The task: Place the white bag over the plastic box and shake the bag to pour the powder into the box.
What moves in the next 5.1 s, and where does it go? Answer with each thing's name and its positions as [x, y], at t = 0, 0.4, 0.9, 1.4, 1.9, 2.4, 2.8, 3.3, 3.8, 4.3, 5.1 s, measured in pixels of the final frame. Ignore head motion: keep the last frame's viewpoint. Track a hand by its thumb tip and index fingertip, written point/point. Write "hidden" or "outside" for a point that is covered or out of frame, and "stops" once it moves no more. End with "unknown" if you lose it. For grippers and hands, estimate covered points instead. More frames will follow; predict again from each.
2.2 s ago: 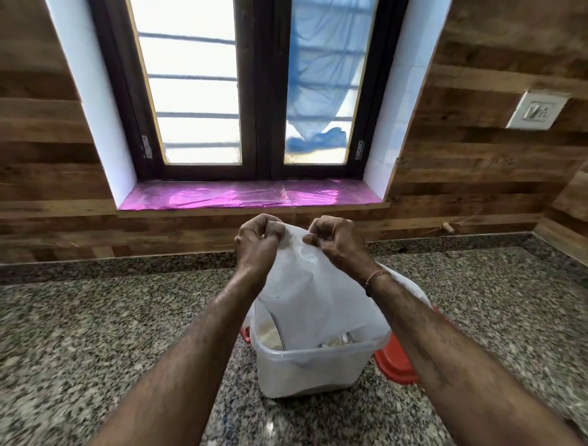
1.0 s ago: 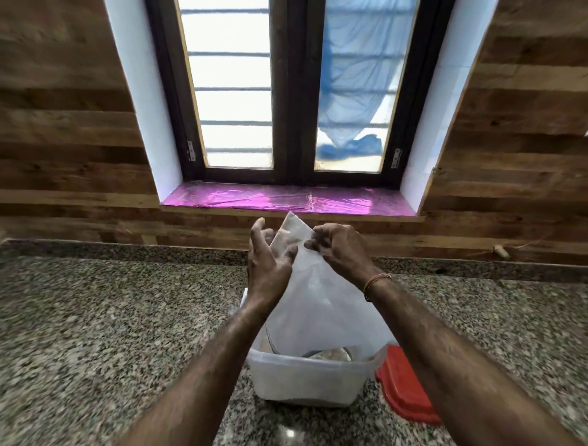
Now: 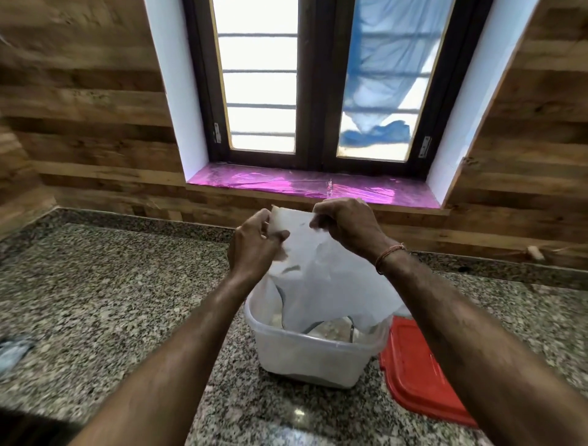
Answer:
white plastic bag: [329, 276] [334, 281] [336, 260] [345, 268] [343, 268] [344, 272] [342, 274] [347, 274] [349, 273] [346, 277] [323, 261]
left hand: [285, 232]/[277, 222] [302, 233]/[298, 229] [294, 232]/[290, 222] [288, 268]/[285, 270] [293, 278]/[295, 288] [287, 289]/[294, 272] [270, 278]/[280, 273] [277, 278]/[280, 273] [287, 279]/[292, 276] [294, 266]/[292, 270] [259, 238]/[257, 230]
right hand: [311, 223]/[312, 225] [324, 242]/[326, 237] [369, 232]/[361, 236] [339, 215]/[345, 217] [348, 218]/[348, 220] [348, 222]/[351, 226] [349, 225]/[352, 226] [359, 227]/[358, 231] [360, 225]/[361, 228] [346, 226]/[353, 230] [372, 243]/[384, 243]

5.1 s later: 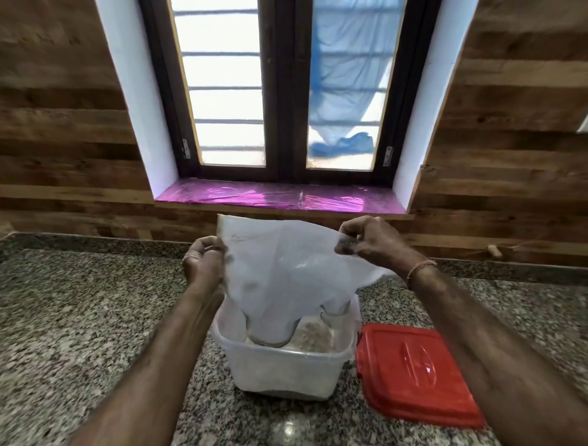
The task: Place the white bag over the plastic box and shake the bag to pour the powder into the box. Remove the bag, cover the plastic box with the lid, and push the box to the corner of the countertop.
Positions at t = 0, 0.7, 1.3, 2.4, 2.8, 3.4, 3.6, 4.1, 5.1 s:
white plastic bag: [289, 271] [289, 276] [281, 266] [274, 245] [209, 250] [143, 334] [142, 349] [140, 355] [129, 348]
left hand: [226, 253]/[222, 245] [236, 247]/[225, 247] [221, 230]/[213, 224] [207, 230]/[205, 234] [134, 237]/[130, 241] [73, 324]/[62, 334] [73, 341]/[59, 348] [73, 346]/[57, 345] [298, 281]/[282, 265]
right hand: [336, 251]/[347, 250] [348, 223]/[350, 225] [335, 282]/[334, 276] [337, 248]/[336, 249] [255, 241]/[255, 241] [182, 314]/[185, 316] [185, 339]/[188, 344] [190, 347]/[196, 346] [342, 282]/[355, 272]

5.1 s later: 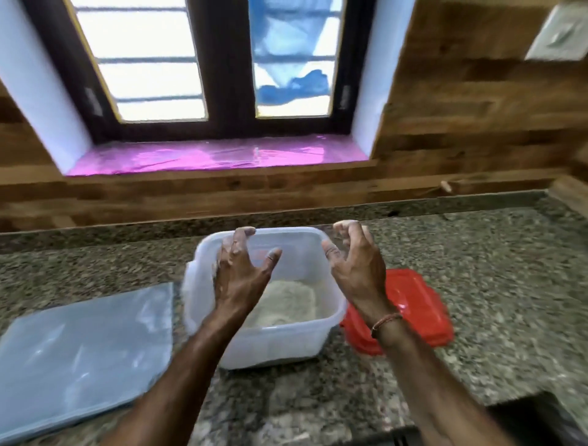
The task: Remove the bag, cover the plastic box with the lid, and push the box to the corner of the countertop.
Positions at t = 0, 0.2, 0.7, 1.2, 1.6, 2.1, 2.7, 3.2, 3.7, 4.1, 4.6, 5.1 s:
translucent plastic box: [268, 296] [268, 296] [268, 296] [268, 296] [268, 296] [268, 296] [268, 296] [268, 296] [268, 296] [268, 296] [263, 299] [264, 247]
red lid: [406, 308] [406, 308] [389, 306] [374, 312] [405, 288] [352, 243] [269, 272] [269, 273] [268, 273] [269, 273] [264, 238] [260, 195]
left hand: [278, 250]/[255, 234] [352, 262]/[317, 247] [360, 271]/[334, 257] [361, 270]/[335, 256] [364, 268]/[338, 259] [313, 216]/[278, 208] [220, 266]/[202, 253] [215, 265]/[200, 278] [211, 264]/[172, 268] [213, 268]/[186, 261] [217, 227]/[205, 242] [225, 182]/[216, 204]
right hand: [326, 242]/[337, 229] [380, 264]/[394, 254] [400, 311]/[432, 292] [399, 297]/[417, 299] [446, 286]/[449, 288] [396, 237]/[403, 233] [311, 251]/[332, 248] [310, 257]/[337, 258] [312, 252]/[339, 258] [323, 257]/[337, 247] [305, 228]/[316, 239] [292, 180]/[300, 197]

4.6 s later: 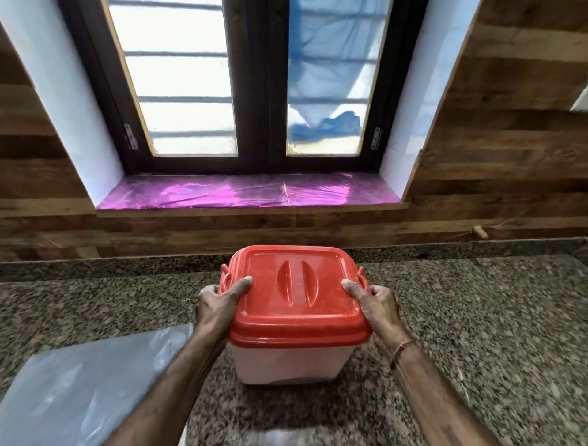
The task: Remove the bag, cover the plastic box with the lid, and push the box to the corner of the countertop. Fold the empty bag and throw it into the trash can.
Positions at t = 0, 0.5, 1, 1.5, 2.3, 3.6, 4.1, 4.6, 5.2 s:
white plastic bag: [87, 391] [87, 391] [87, 391] [87, 391] [134, 420] [126, 391] [135, 438] [148, 437] [141, 439]
translucent plastic box: [292, 357] [292, 287] [290, 291] [292, 279] stops
red lid: [297, 290] [291, 237] stops
left hand: [250, 279]/[234, 292] [256, 225]/[245, 246] [253, 226]/[229, 239] [132, 363]/[88, 368] outside [28, 430]/outside outside outside/[89, 413] [85, 427]/[82, 438]
right hand: [342, 283]/[351, 293] [325, 225]/[331, 241] [324, 227]/[336, 235] [195, 378]/[222, 350] outside [165, 395]/[167, 406] [183, 435]/outside [172, 441]/[176, 439] [152, 432]/[153, 429]

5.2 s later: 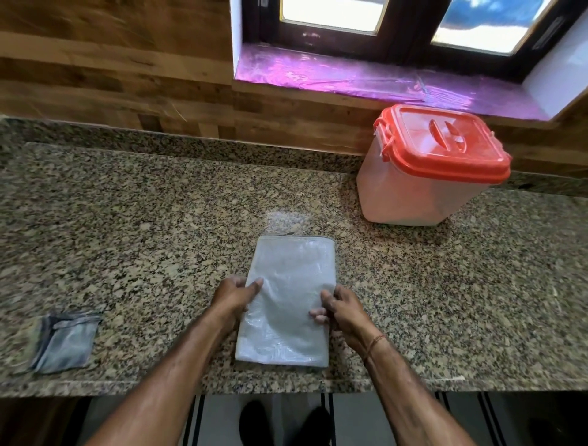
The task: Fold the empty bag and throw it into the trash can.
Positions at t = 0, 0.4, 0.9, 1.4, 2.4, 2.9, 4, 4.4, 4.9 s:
white plastic bag: [288, 299] [291, 236] [284, 302] [228, 324] outside outside outside stops
left hand: [259, 282]/[251, 290] [257, 232]/[257, 245] [260, 312]/[241, 308] [220, 346]/[203, 345] outside outside outside outside outside
right hand: [322, 293]/[317, 291] [337, 241]/[325, 255] [316, 305]/[327, 306] [271, 317]/[275, 318] outside outside outside outside outside

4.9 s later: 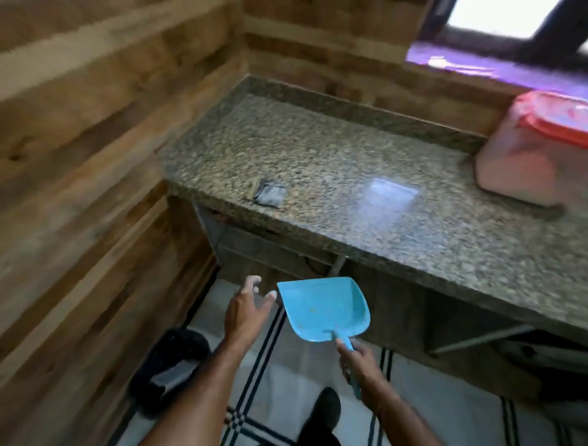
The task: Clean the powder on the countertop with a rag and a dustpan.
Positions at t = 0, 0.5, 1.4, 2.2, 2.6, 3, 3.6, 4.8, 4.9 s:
blue dustpan: [324, 308] [354, 294] [350, 283] [421, 319] [457, 327] [478, 330] [479, 330] [433, 305] [433, 303]
grey rag: [270, 193] [270, 193] [318, 209] [425, 252] [391, 237] [433, 230] [459, 208] [407, 226] [372, 209]
left hand: [274, 294]/[261, 281] [321, 246]/[310, 235] [322, 216]/[319, 192] [427, 250]/[423, 243] [400, 243]/[388, 236] [439, 226]/[430, 226] [467, 201]/[456, 205] [411, 226]/[406, 218] [378, 215]/[372, 204]
right hand: [337, 343]/[335, 352] [366, 320]/[362, 328] [349, 309]/[342, 314] [420, 344]/[414, 342] [471, 361]/[464, 360] [497, 364]/[487, 360] [500, 358]/[492, 354] [462, 334]/[454, 330] [457, 329]/[448, 327]

